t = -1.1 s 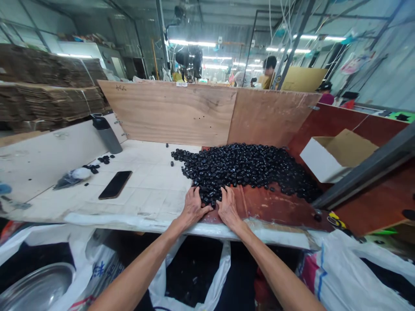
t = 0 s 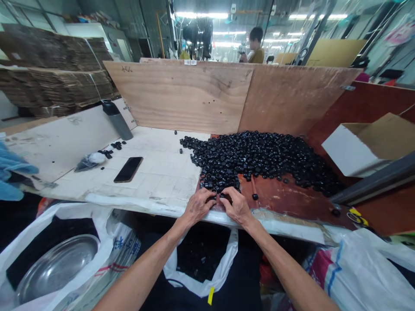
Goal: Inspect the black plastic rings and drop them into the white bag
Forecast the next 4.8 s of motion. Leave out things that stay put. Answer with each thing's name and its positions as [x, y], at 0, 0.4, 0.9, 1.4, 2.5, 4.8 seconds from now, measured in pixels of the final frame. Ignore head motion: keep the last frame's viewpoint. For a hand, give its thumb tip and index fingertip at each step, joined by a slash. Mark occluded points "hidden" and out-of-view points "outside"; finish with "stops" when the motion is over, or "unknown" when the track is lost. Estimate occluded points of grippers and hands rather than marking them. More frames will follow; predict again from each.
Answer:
left hand: [214, 200]/[217, 195] [212, 198]/[217, 192] [211, 197]/[213, 198] [210, 197]/[208, 190] [213, 200]/[214, 194] [212, 201]/[210, 197]

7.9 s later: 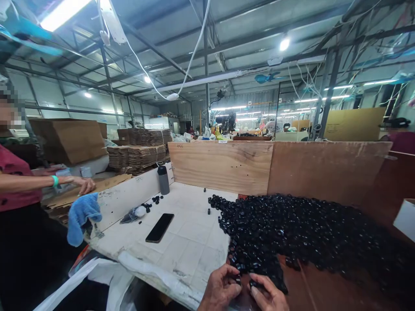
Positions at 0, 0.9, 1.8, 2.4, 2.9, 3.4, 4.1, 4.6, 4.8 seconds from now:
black plastic ring: [237, 280] [242, 284] [242, 283] [244, 294] hidden hidden hidden hidden hidden
black plastic ring: hidden hidden hidden hidden [252, 275] [253, 281] [257, 288] [255, 284] [255, 289]
left hand: [241, 288]/[240, 276] [243, 290]/[241, 282] [242, 288]/[240, 282] [243, 302]/[243, 296] [250, 281]/[251, 271] [256, 291]/[256, 278] [258, 292]/[257, 281] [255, 294]/[258, 287] [254, 296]/[257, 287]

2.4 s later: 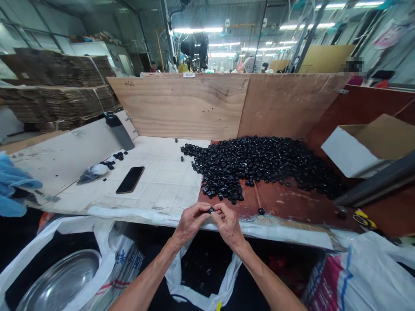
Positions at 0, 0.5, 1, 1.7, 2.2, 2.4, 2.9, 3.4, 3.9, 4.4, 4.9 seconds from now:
black plastic ring: hidden [218, 197] [219, 200] [221, 204] [220, 202] [220, 205] [220, 202] [220, 211] hidden hidden hidden
left hand: [209, 215]/[210, 211] [216, 201]/[217, 195] [220, 206]/[221, 199] [221, 206]/[222, 200] [220, 208]/[222, 203] [219, 209]/[221, 203] [221, 207]/[221, 201] [218, 215]/[221, 209] [212, 199]/[215, 191] [212, 202]/[214, 199] [218, 201]/[221, 196]
right hand: [213, 213]/[212, 213] [234, 204]/[233, 200] [231, 206]/[227, 202] [226, 205]/[222, 201] [225, 204]/[221, 200] unknown

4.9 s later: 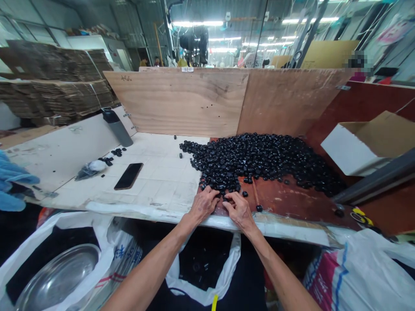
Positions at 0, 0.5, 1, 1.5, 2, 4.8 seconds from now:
black plastic ring: [218, 196] [218, 200] [221, 201] [222, 201] [222, 204] [217, 213]
left hand: [216, 198]/[219, 193] [218, 203]/[218, 201] [222, 207]/[222, 197] [222, 207]/[222, 201] [222, 207]/[221, 201] [216, 214]/[216, 208]
right hand: [226, 202]/[225, 199] [227, 203]/[227, 202] [226, 203]/[226, 204] [224, 203]/[225, 203] [225, 204]/[224, 205] [220, 212]/[217, 208]

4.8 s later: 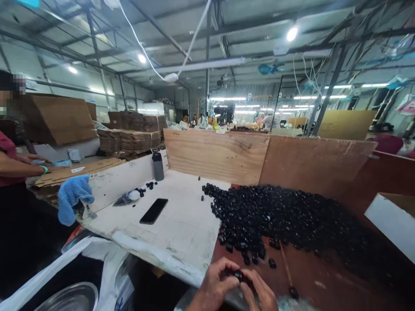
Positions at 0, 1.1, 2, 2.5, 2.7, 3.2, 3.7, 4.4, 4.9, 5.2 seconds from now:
black plastic ring: [239, 276] [236, 296] [231, 306] hidden hidden hidden hidden hidden hidden hidden
black plastic ring: hidden hidden hidden [233, 249] [230, 257] [235, 264] [233, 258] [237, 259] stops
left hand: [238, 277]/[237, 269] [234, 304]/[231, 288] outside [227, 246]/[234, 246] [225, 250]/[230, 251] [231, 257]/[235, 255] [234, 262]/[235, 250] [237, 262]/[237, 256] stops
right hand: [243, 276]/[239, 270] [240, 300]/[239, 306] [232, 302]/outside [246, 259]/[244, 254] [246, 261]/[244, 257] [246, 261]/[243, 256] [246, 261]/[241, 255] [241, 264]/[239, 256] [241, 263]/[237, 259] [242, 259]/[235, 259]

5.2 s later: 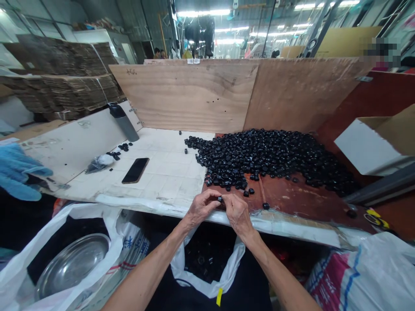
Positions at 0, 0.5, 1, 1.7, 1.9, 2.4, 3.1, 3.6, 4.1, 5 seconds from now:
black plastic ring: [220, 200] [219, 198] [219, 198] [219, 199] [220, 198] [220, 198] [219, 198] [218, 208] [217, 218] hidden
left hand: [220, 202]/[222, 196] [219, 202]/[221, 195] [220, 201]/[220, 195] [220, 202]/[221, 196] [219, 200]/[221, 195] [219, 201]/[221, 196] [219, 201]/[220, 196] [217, 212]/[219, 206] [212, 220]/[219, 214] [218, 189]/[220, 185]
right hand: [226, 197]/[220, 197] [224, 200]/[220, 195] [224, 199]/[220, 198] [223, 198]/[220, 196] [222, 200]/[220, 195] [223, 200]/[222, 196] [224, 201]/[223, 202] [224, 206]/[222, 207] [219, 215]/[221, 222] [243, 195]/[240, 194]

